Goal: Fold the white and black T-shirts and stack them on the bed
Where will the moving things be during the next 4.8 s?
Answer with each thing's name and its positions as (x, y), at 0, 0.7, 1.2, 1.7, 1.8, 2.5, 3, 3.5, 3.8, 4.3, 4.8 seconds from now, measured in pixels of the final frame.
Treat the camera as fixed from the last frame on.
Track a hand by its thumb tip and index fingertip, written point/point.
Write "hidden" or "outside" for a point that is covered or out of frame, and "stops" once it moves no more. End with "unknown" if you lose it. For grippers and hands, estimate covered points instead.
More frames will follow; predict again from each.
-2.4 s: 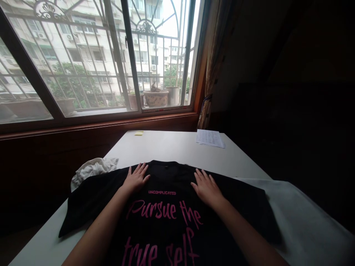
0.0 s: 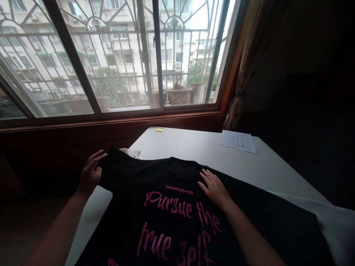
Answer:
left hand: (101, 167)/(109, 156) (159, 173)/(157, 164) (163, 168)/(163, 160) (169, 171)/(167, 162) (165, 170)/(163, 162) (162, 169)/(160, 161) stops
right hand: (199, 182)/(200, 173) (200, 182)/(200, 173) (200, 182)/(204, 172) (206, 179)/(211, 170) (210, 178)/(216, 170) (202, 182)/(203, 171) (207, 180)/(210, 170) (193, 208)/(194, 189) (191, 256)/(189, 217) (275, 208)/(272, 201) (300, 223)/(312, 215)

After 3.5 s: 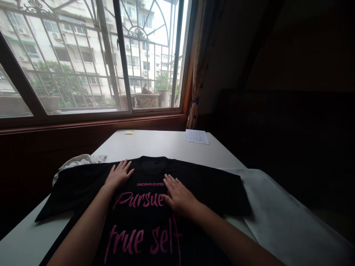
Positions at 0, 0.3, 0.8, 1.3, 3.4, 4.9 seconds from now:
left hand: (133, 170)/(131, 162) (133, 170)/(131, 161) (133, 170)/(131, 161) (132, 170)/(132, 161) (210, 182)/(207, 171) (189, 179)/(194, 171)
right hand: (163, 196)/(164, 179) (163, 237)/(160, 205) (219, 177)/(218, 173) (234, 185)/(239, 177) (247, 209)/(235, 190) (214, 185)/(210, 177)

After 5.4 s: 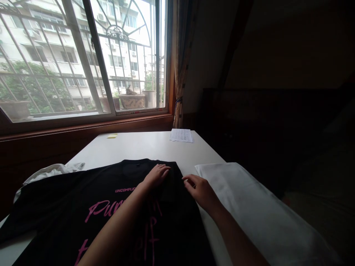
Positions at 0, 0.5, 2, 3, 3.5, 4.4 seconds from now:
left hand: (168, 171)/(171, 168) (174, 182)/(177, 162) (173, 163)/(179, 159) (182, 177)/(185, 168) (182, 175)/(186, 166) (169, 198)/(174, 183)
right hand: (186, 183)/(182, 182) (192, 204)/(192, 198) (191, 210)/(190, 207) (180, 225)/(183, 220) (180, 225)/(183, 221) (186, 224)/(182, 223)

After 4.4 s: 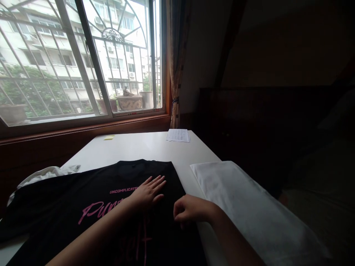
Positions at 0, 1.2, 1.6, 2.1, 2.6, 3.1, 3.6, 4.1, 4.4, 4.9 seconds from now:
left hand: (164, 198)/(168, 183) (177, 174)/(180, 163) (174, 180)/(177, 168) (168, 184)/(170, 172) (169, 174)/(170, 164) (146, 194)/(152, 181) (94, 195)/(97, 182) (94, 197)/(98, 184) (98, 200)/(101, 185) (101, 200)/(102, 185)
right hand: (179, 222)/(175, 222) (177, 227)/(176, 223) (176, 224)/(176, 223) (177, 223)/(177, 222) (174, 218)/(177, 221) (172, 214)/(177, 220) (169, 210)/(177, 220) (167, 196)/(176, 206) (159, 191)/(160, 179) (164, 188)/(164, 176)

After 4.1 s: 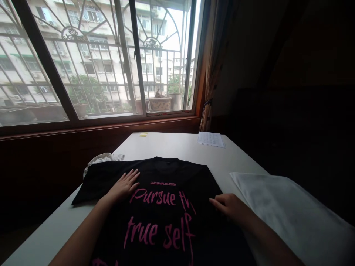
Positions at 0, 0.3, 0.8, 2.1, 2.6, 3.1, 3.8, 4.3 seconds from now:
black T-shirt with pink lettering: (161, 211) (161, 211) (161, 211) (172, 210) (171, 207) stops
left hand: (139, 184)/(140, 173) (142, 187)/(142, 175) (144, 188)/(143, 175) (157, 177)/(155, 168) (154, 167)/(151, 160) (154, 166)/(152, 159) unknown
right hand: (209, 199)/(219, 212) (199, 193)/(198, 180) (201, 190)/(200, 179) (223, 177)/(220, 171) (199, 182)/(204, 172) (192, 200)/(191, 183) (181, 166)/(182, 161) (180, 166)/(181, 159)

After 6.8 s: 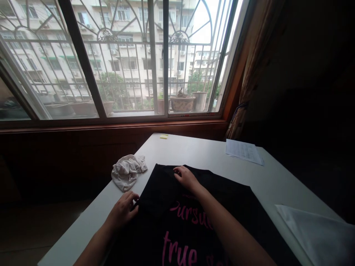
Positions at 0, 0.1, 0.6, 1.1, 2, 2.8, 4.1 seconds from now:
left hand: (138, 205)/(140, 203) (137, 206)/(139, 203) (135, 207)/(139, 205) (134, 207)/(138, 206) (132, 207)/(140, 205) (138, 207)/(145, 200) (164, 177)/(163, 169)
right hand: (176, 174)/(174, 170) (167, 174)/(166, 168) (164, 173)/(160, 165) (161, 171)/(156, 164) (147, 185)/(148, 175) (205, 196)/(204, 182) (243, 194)/(240, 187)

